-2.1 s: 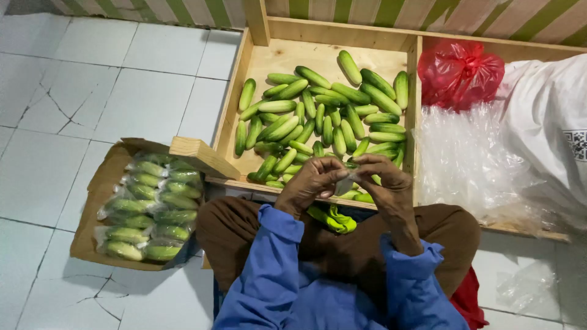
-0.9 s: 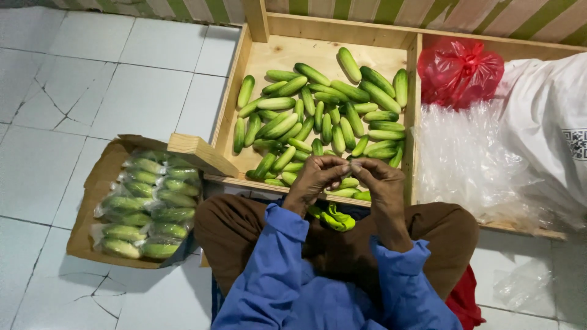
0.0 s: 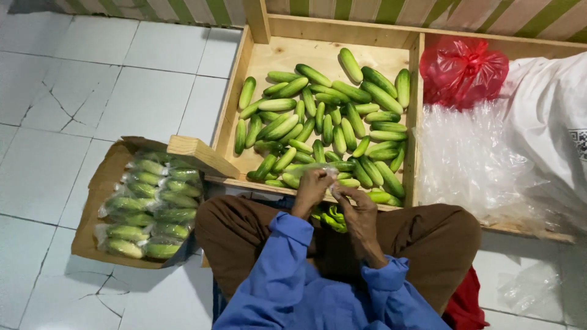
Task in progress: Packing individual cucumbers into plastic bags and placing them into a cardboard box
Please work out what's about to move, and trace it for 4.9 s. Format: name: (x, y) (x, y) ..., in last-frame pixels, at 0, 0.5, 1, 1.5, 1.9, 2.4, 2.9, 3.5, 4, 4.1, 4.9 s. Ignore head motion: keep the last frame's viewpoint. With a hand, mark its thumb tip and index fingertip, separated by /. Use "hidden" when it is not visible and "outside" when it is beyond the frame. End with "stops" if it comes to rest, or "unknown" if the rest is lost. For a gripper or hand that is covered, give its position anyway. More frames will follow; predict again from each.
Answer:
cucumber in a clear plastic bag: (328, 178) (330, 166) (328, 158) (319, 163) (319, 164) (318, 163) (313, 165) (304, 165) (251, 176) (237, 182) (140, 182)
left hand: (335, 179)/(331, 184) (323, 180)/(321, 185) (316, 175)/(320, 168) (310, 175)/(309, 171) (311, 176)/(307, 172) (309, 175)/(306, 171) (310, 170)/(302, 166) (300, 165)/(290, 166) (248, 179)/(236, 183) (230, 187)/(218, 190) (108, 178)/(116, 188)
right hand: (332, 194)/(335, 190) (330, 192)/(324, 186) (324, 182)/(317, 162) (314, 168)/(316, 161) (315, 173)/(311, 168) (309, 177)/(306, 169) (310, 172)/(315, 155) (305, 177)/(307, 153) (261, 187)/(262, 164) (247, 197)/(246, 173) (160, 184)/(170, 173)

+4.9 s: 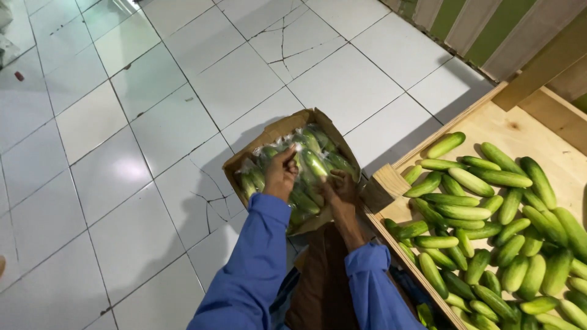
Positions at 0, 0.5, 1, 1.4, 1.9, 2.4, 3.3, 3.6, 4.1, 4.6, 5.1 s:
cucumber in a clear plastic bag: (314, 165) (320, 139) (323, 134) (319, 135) (317, 137) (317, 134) stops
left hand: (294, 143)/(291, 153) (306, 116)/(304, 124) (306, 117)/(306, 123) (303, 122)/(305, 128) (291, 124)/(293, 126) (303, 118)/(301, 117) (308, 143)/(309, 141) (328, 186)/(333, 182) (411, 256)/(418, 244) (457, 278)/(451, 276) (449, 281)/(452, 269)
right hand: (321, 176)/(332, 170) (330, 147)/(335, 150) (330, 147)/(343, 140) (323, 161)/(325, 143) (314, 166)/(325, 145) (315, 162)/(321, 146) (313, 178)/(312, 172) (329, 216)/(331, 201) (385, 278)/(389, 265) (492, 310)/(495, 303) (498, 324)/(521, 329)

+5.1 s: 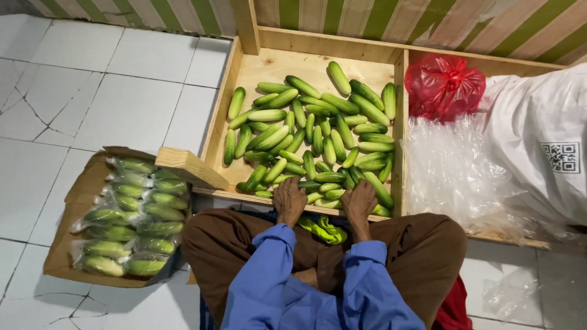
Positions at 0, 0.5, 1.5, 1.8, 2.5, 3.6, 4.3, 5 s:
neon yellow cloth: (323, 228) (323, 228) (323, 228) (318, 230) (329, 218) (299, 226) (329, 198) (313, 208)
dark green cucumber: (330, 177) (330, 177) (315, 190) (306, 197) (289, 199) (313, 210) (322, 228) (314, 229)
left hand: (302, 191)/(299, 182) (303, 189)/(302, 181) (323, 192)/(318, 184) (311, 191)/(302, 184) (278, 182)/(296, 178) (308, 208)/(315, 198) (312, 203)/(319, 194) (300, 198)/(317, 193)
right hand: (348, 191)/(359, 182) (349, 181)/(353, 182) (321, 203)/(324, 195) (314, 227)/(319, 222) (333, 230)/(335, 214) (313, 250)/(309, 234) (346, 223)/(339, 202) (336, 227)/(325, 214)

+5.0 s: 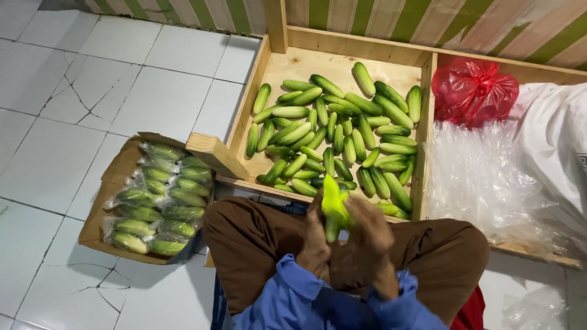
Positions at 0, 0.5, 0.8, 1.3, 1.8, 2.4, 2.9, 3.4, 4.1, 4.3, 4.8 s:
neon yellow cloth: (334, 201) (349, 190) (323, 223) (318, 229) (352, 185) (337, 226) (354, 228) (344, 221) stops
dark green cucumber: (333, 222) (340, 222) (336, 202) (331, 202) (342, 209) (323, 189) (350, 189) (412, 182) (423, 184) (423, 182) (415, 172)
clear plastic bag: hidden hidden hidden hidden hidden hidden hidden hidden hidden (486, 170) (412, 131)
left hand: (322, 190)/(339, 187) (341, 202)/(341, 190) (328, 204)/(337, 193) (325, 187)/(330, 187) (338, 191)/(339, 186) (311, 176)/(323, 179) (352, 173)/(351, 173) (415, 162)/(415, 170) (430, 167)/(427, 177) (428, 166)/(428, 172) (438, 138)/(421, 144)
right hand: (357, 218)/(347, 205) (366, 205)/(361, 190) (337, 246)/(332, 232) (326, 251)/(324, 238) (361, 196)/(365, 181) (345, 233)/(340, 220) (360, 231)/(358, 210) (442, 193)/(473, 171) (475, 184)/(470, 183) (489, 177)/(485, 171) (442, 167)/(435, 165)

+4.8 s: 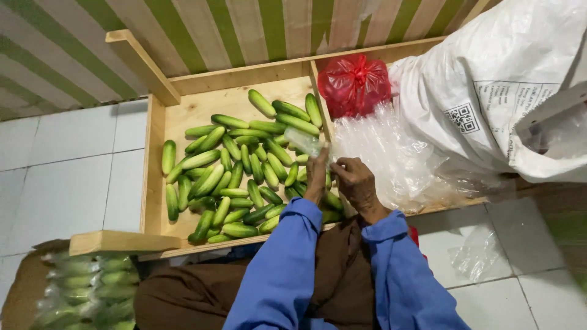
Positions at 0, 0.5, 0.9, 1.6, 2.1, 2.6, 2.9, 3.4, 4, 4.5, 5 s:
dark green cucumber: (327, 176) (291, 190) (302, 191) (292, 190) (298, 186) (298, 184) (294, 188) (277, 201) (285, 187) (272, 191) (273, 203)
clear plastic bag: (305, 142) (289, 176) (285, 180) (221, 176) (255, 192) (253, 194) (245, 200) (259, 193) (258, 192) (260, 198) (252, 205)
left hand: (330, 140)/(324, 147) (270, 177)/(285, 174) (271, 179)/(279, 174) (221, 176)/(215, 169) (259, 189)/(261, 186) (292, 216)/(276, 188) (279, 212)/(274, 204) (248, 213)/(247, 208) (244, 213)/(247, 208) (260, 208)/(258, 206) (240, 206)/(241, 205)
right hand: (340, 166)/(333, 168) (292, 201)/(298, 192) (306, 204)/(306, 199) (285, 199)/(292, 188) (292, 198)/(298, 186) (290, 198)/(299, 188) (282, 204)/(292, 192) (275, 217)/(279, 201) (279, 203)/(282, 190) (261, 206)/(273, 194) (267, 213)/(274, 205)

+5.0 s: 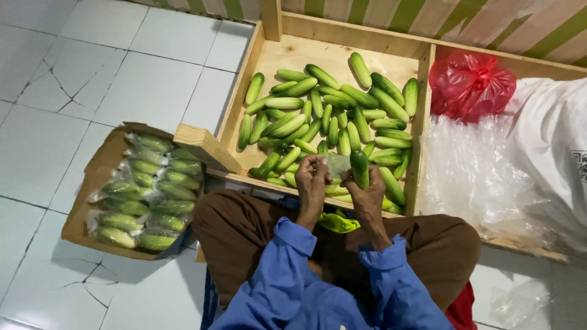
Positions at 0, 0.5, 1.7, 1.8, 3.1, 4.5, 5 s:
dark green cucumber: (360, 171) (378, 166) (358, 163) (356, 166) (326, 189) (339, 176) (337, 177)
clear plastic bag: (337, 165) (343, 157) (326, 165) (330, 167) (328, 183) (340, 173) (337, 172)
left hand: (325, 161)/(324, 160) (332, 153)/(333, 151) (348, 152)/(352, 148) (349, 155)/(353, 150) (326, 169)/(333, 168) (331, 164)/(330, 159) (338, 151)/(336, 153)
right hand: (350, 178)/(360, 173) (381, 168)/(384, 152) (351, 172)/(363, 151) (348, 171)/(365, 152) (349, 182)/(350, 184) (357, 169)/(354, 161) (347, 169)/(347, 164)

